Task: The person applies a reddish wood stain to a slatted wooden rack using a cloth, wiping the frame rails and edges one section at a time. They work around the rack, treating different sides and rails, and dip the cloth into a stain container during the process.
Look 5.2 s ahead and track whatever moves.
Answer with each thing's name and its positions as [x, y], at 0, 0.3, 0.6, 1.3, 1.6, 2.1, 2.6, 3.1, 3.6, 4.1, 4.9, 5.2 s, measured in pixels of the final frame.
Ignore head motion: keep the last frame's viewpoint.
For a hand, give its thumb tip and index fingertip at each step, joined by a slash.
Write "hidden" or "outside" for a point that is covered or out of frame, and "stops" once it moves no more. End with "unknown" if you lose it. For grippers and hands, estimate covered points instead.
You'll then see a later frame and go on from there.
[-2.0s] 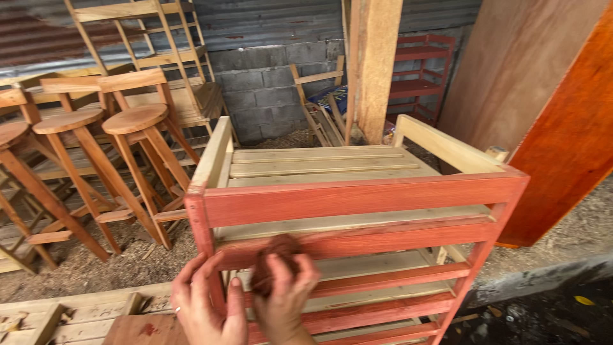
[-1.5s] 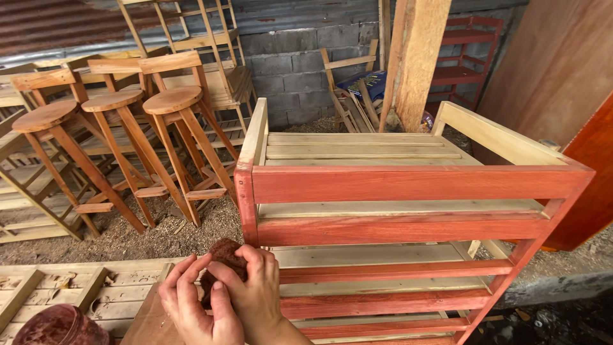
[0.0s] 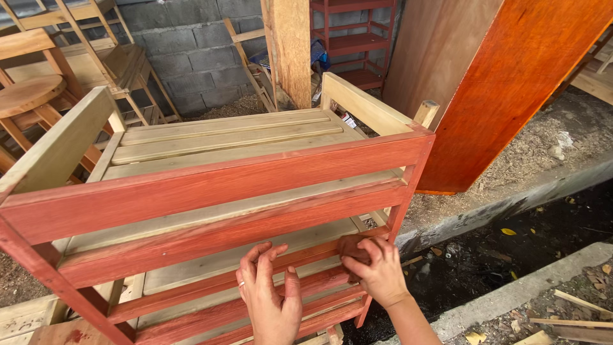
reddish-brown staining cloth: [354, 253] [393, 246] [383, 264] [361, 266] [308, 274] [125, 330] [178, 339] [298, 305] [374, 290] [371, 285] [203, 327] [153, 339]
left hand: [291, 271]/[282, 247] [312, 272]/[305, 248] [316, 278]/[310, 255] [290, 285]/[285, 264] [251, 298]/[245, 278] outside outside/[89, 338] [196, 322]/[187, 304] [292, 312]/[288, 293] [290, 326]/[287, 306] outside outside
right hand: [352, 273]/[345, 261] [383, 265]/[388, 241] [379, 252]/[401, 240] [351, 262]/[370, 246] [292, 282]/[310, 261] outside/[126, 319] outside [303, 338]/[277, 342] [374, 314]/[358, 300] [361, 287]/[380, 272] [188, 344]/[202, 322] outside/[146, 333]

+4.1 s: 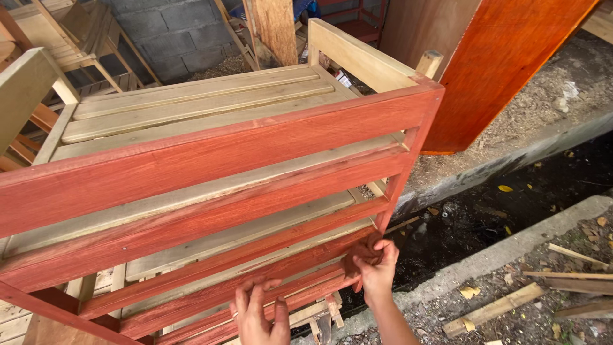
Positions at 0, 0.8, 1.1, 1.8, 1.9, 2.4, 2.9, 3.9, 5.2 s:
reddish-brown staining cloth: [364, 255] [190, 307] [138, 322] [21, 342] [2, 342] outside outside outside [112, 323]
small red plastic stain bucket: outside outside outside outside outside outside outside outside [51, 320]
left hand: [280, 301]/[275, 283] outside/[102, 343] outside outside outside outside outside outside [120, 338]/[135, 325]
right hand: [354, 257]/[373, 242] [177, 324]/[188, 303] [119, 341]/[129, 318] outside/[15, 320] outside outside outside outside [120, 336]/[124, 344]

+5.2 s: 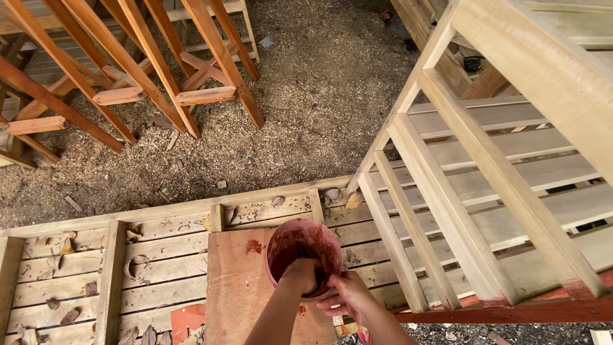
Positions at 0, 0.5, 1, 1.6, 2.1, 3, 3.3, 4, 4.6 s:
small red plastic stain bucket: [305, 258] [323, 251] [323, 251] [323, 251] [323, 251] [323, 251] [323, 251] [323, 251] hidden
left hand: [315, 277]/[322, 267] [310, 257]/[313, 244] [342, 262]/[352, 246] [407, 268]/[411, 252] [461, 277]/[457, 253] [491, 214]/[487, 199] [502, 224]/[499, 209] [550, 263]/[536, 235] outside
right hand: [329, 279]/[325, 286] [347, 252]/[343, 256] [362, 257]/[359, 245] [425, 290]/[404, 266] [545, 273]/[522, 255] outside outside outside outside

